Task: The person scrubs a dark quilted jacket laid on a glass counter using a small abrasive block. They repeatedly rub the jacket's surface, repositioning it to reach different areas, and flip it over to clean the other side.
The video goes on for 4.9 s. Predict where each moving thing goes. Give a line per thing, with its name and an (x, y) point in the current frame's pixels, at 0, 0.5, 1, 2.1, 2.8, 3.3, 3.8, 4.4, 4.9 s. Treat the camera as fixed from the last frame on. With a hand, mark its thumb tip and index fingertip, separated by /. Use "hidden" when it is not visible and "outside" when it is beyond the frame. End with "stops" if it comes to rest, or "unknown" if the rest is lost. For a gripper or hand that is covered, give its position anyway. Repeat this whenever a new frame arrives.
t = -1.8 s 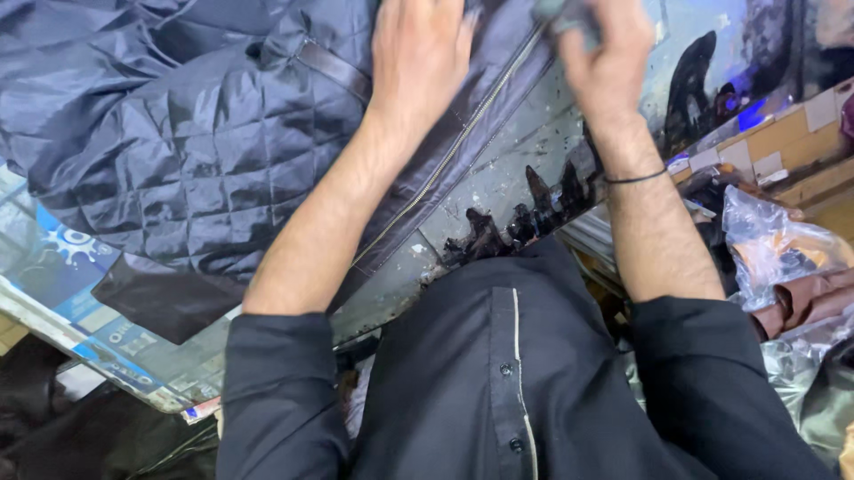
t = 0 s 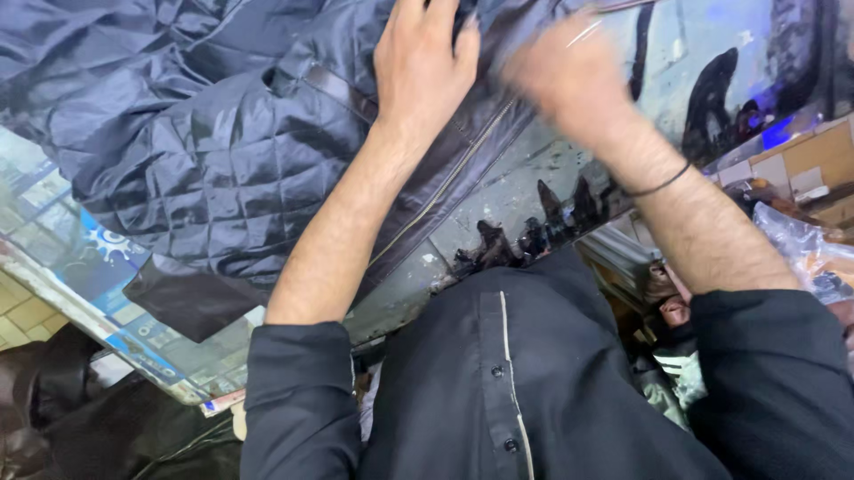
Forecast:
dark leather jacket with quilted lining: (240, 120) (321, 70) (351, 62) hidden (311, 144) (302, 144) (293, 159) (335, 132) (332, 147)
green and orange sponge block: (507, 64) outside outside (829, 73) (687, 60) (491, 100) (460, 75) (459, 196) (467, 125)
left hand: (462, 32)/(452, 4) outside outside unknown
right hand: (536, 73)/(524, 63) outside outside outside (687, 68)/(711, 43) (516, 88)/(520, 65) (489, 78)/(489, 62) (499, 156)/(479, 138) (472, 149)/(462, 135)

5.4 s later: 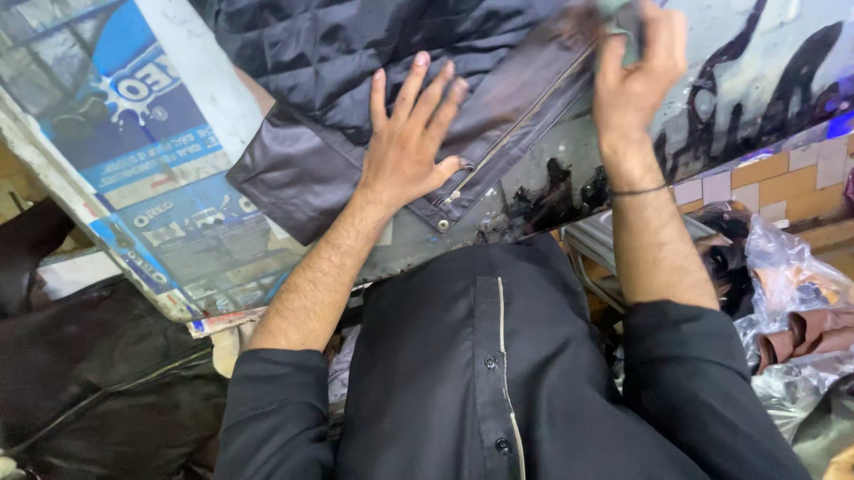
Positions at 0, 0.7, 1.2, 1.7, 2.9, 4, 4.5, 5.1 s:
dark leather jacket with quilted lining: (374, 60) (408, 52) (434, 64) (434, 67) (437, 52) outside outside outside
green and orange sponge block: (618, 24) (459, 146) (567, 89) (489, 171) (538, 120) outside outside outside
left hand: (460, 169)/(462, 97) (436, 194)/(439, 92) (421, 187)/(444, 107) (419, 189)/(437, 97) (470, 203)/(455, 148) (427, 181)/(407, 148) (440, 154)/(416, 132) outside
right hand: (567, 77)/(564, 56) (494, 155)/(481, 131) (558, 128)/(543, 108) (508, 161)/(494, 160) (548, 134)/(535, 128) outside outside outside

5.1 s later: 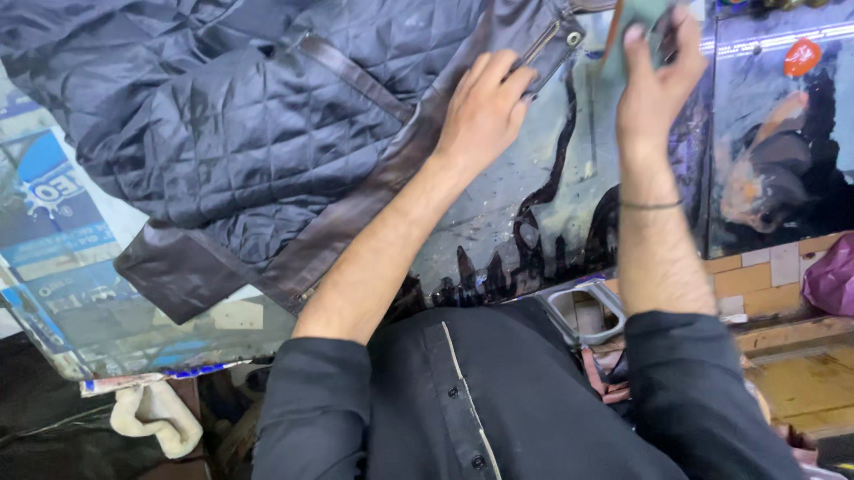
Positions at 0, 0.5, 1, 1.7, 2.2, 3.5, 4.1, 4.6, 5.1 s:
dark leather jacket with quilted lining: (254, 113) (256, 115) (244, 124) (248, 124) (274, 139) (297, 181) (262, 187) (278, 174) (297, 136)
green and orange sponge block: (638, 29) (614, 20) (587, 27) (514, 98) (575, 39) (454, 215) (385, 267) (434, 210) (493, 181)
left hand: (523, 102)/(529, 72) (529, 46)/(529, 13) (527, 30)/(513, 18) (499, 50)/(496, 16) (444, 143)/(448, 107) (425, 196)/(437, 161) (401, 198)/(410, 155) (365, 260)/(364, 229) (363, 271)/(362, 245)
right hand: (632, 42)/(667, 16) (612, 34)/(620, 6) (580, 62)/(589, 33) (530, 116)/(519, 85) (597, 69)/(571, 47) (493, 209)/(474, 194) (419, 243)/(410, 236) (424, 234)/(413, 224) (539, 185)/(525, 172)

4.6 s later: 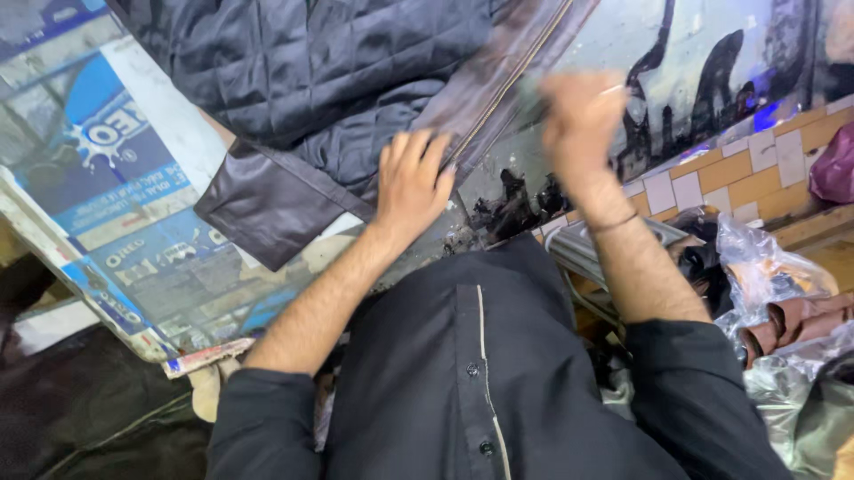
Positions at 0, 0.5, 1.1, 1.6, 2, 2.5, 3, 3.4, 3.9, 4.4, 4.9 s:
dark leather jacket with quilted lining: (340, 80) (355, 28) (410, 30) (432, 51) (439, 72) (447, 78) (436, 98) (430, 140) (412, 150) (399, 156) (410, 134)
green and orange sponge block: (532, 91) (585, 51) outside outside outside outside outside outside outside (679, 119) (478, 236)
left hand: (448, 171)/(446, 133) (442, 187)/(440, 156) (419, 189)/(399, 181) (429, 214)/(411, 205) (426, 224)/(412, 211) (430, 226)/(415, 213) (430, 221)/(414, 210) (440, 214)/(421, 200) (479, 196)/(472, 177) (469, 211)/(478, 174) (456, 201)/(476, 170)
right hand: (521, 122)/(506, 114) (641, 46)/(628, 29) outside outside outside outside outside outside outside unknown

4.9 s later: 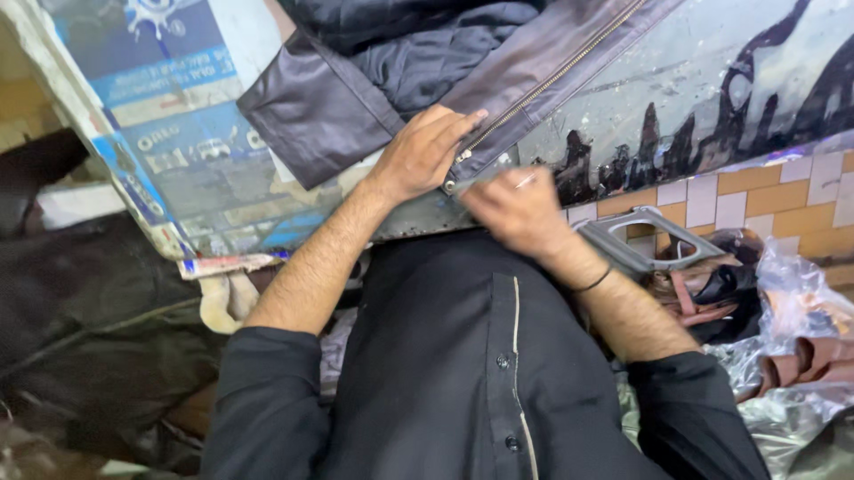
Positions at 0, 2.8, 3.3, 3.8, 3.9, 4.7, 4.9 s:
dark leather jacket with quilted lining: (420, 60) hidden hidden outside outside stops
green and orange sponge block: (474, 187) (502, 189) (549, 116) (538, 117) (536, 117) (513, 119) (529, 82)
right hand: (505, 194)/(491, 177) (530, 187)/(519, 171) (549, 150)/(540, 128) outside outside (525, 136)/(539, 103) (541, 98)/(546, 71)

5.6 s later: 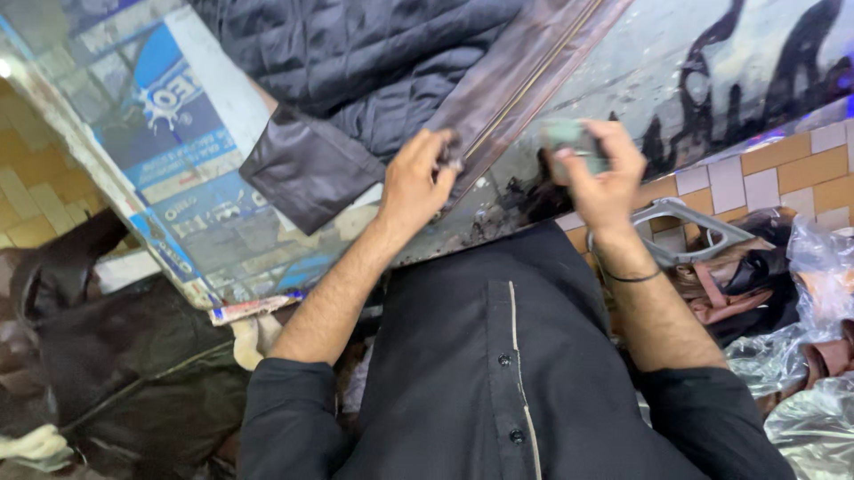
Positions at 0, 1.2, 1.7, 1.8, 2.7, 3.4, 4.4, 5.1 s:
dark leather jacket with quilted lining: (387, 73) (415, 92) (406, 98) (401, 100) (402, 101) (370, 43) outside (196, 6)
green and orange sponge block: (567, 141) (490, 192) (438, 239) (423, 213) (417, 226) (499, 217) (622, 48) outside
left hand: (454, 167)/(452, 137) (436, 165)/(446, 134) (390, 217)/(377, 195) (382, 215)/(374, 192) (379, 192)/(392, 190) (387, 198)/(390, 182) outside (257, 213)/(267, 202)
right hand: (561, 149)/(576, 125) (489, 195)/(491, 174) (437, 241)/(427, 213) (429, 235)/(418, 206) (435, 234)/(420, 227) (513, 215)/(485, 187) (603, 32)/(614, 4) outside

